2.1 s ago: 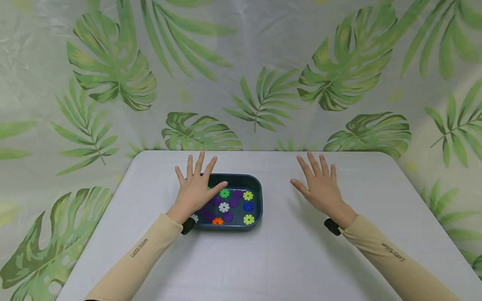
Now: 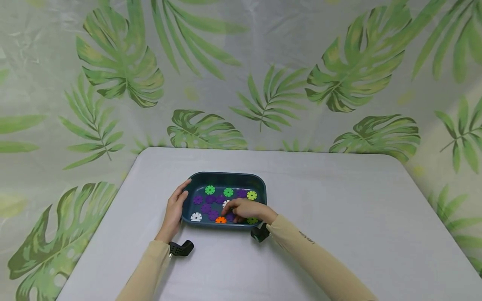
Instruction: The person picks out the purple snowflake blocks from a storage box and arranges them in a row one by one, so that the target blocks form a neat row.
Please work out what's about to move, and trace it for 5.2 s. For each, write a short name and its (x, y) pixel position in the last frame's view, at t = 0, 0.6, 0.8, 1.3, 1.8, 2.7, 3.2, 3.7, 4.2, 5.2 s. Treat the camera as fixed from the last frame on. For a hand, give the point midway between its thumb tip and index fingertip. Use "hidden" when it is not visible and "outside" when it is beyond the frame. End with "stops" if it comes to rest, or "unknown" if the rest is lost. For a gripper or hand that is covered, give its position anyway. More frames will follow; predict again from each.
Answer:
purple snowflake block: (230, 217) (235, 208) (248, 198) (283, 194) stops
purple snowflake block: (237, 201) (237, 201) (237, 201) (237, 201) (237, 201) (237, 201) (237, 205) (237, 205) (237, 206) (269, 189)
right hand: (231, 212) (236, 204) (250, 193) (289, 190) (286, 190) (239, 192) (238, 201) (239, 204) (240, 206) (273, 184)

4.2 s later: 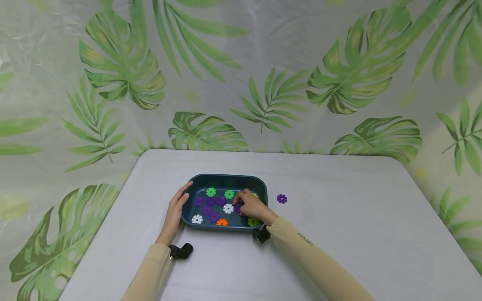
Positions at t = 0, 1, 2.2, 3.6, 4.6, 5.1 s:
purple snowflake block: (238, 207) (270, 191) hidden (298, 200) stops
purple snowflake block: (242, 196) (242, 196) (242, 196) (242, 200) (246, 195) (305, 191)
right hand: (241, 207) (274, 186) (263, 179) (241, 197) (249, 189) (308, 187)

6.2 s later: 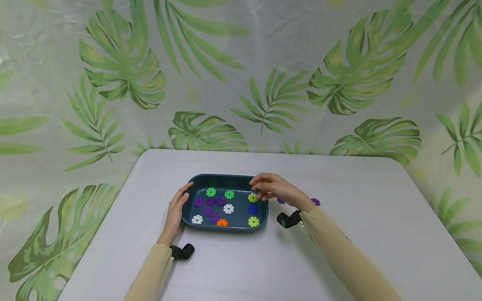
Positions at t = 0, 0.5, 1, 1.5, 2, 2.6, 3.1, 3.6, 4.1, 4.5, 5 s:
purple snowflake block: (214, 217) (214, 217) (214, 217) (216, 212) (216, 212) (220, 206) (269, 185) (326, 200) (330, 203) stops
right hand: (256, 184) (218, 207) (214, 213) (218, 210) (219, 210) (222, 200) (271, 180) (327, 195) (329, 194) (287, 182) (230, 187)

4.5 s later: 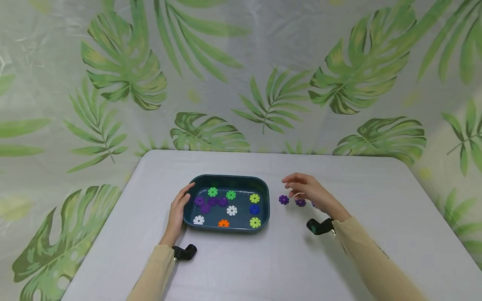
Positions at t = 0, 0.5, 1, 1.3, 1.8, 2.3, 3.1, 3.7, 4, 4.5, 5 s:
purple snowflake block: (223, 202) (223, 202) (223, 202) (222, 202) (222, 202) (236, 194) (338, 199) (347, 206) stops
right hand: (288, 182) (231, 188) (223, 195) (224, 199) (225, 197) (240, 188) (341, 195) (344, 193) (310, 181) (237, 183) (208, 201)

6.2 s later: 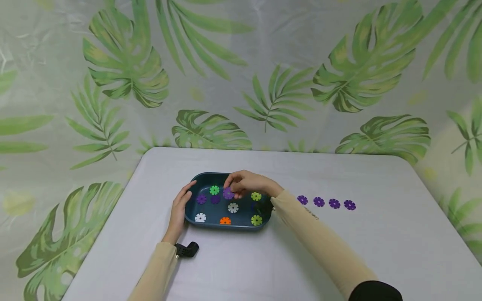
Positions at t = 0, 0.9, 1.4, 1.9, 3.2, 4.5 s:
purple snowflake block: (228, 193) (336, 194) (366, 206) hidden (365, 207) (365, 207)
right hand: (232, 188) (339, 189) (369, 202) (337, 187) (216, 192) (224, 191)

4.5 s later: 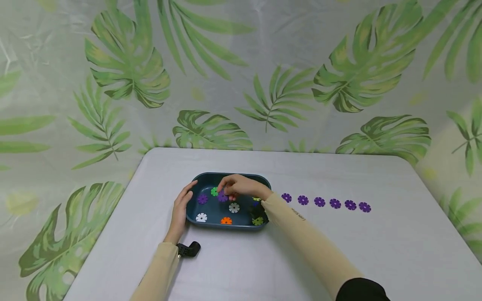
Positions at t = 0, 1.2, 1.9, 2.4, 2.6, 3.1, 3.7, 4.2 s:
purple snowflake block: (223, 196) (367, 202) (380, 208) stops
right hand: (225, 191) (367, 198) (384, 202) (336, 184) (305, 182) (234, 191) (207, 197) (208, 199)

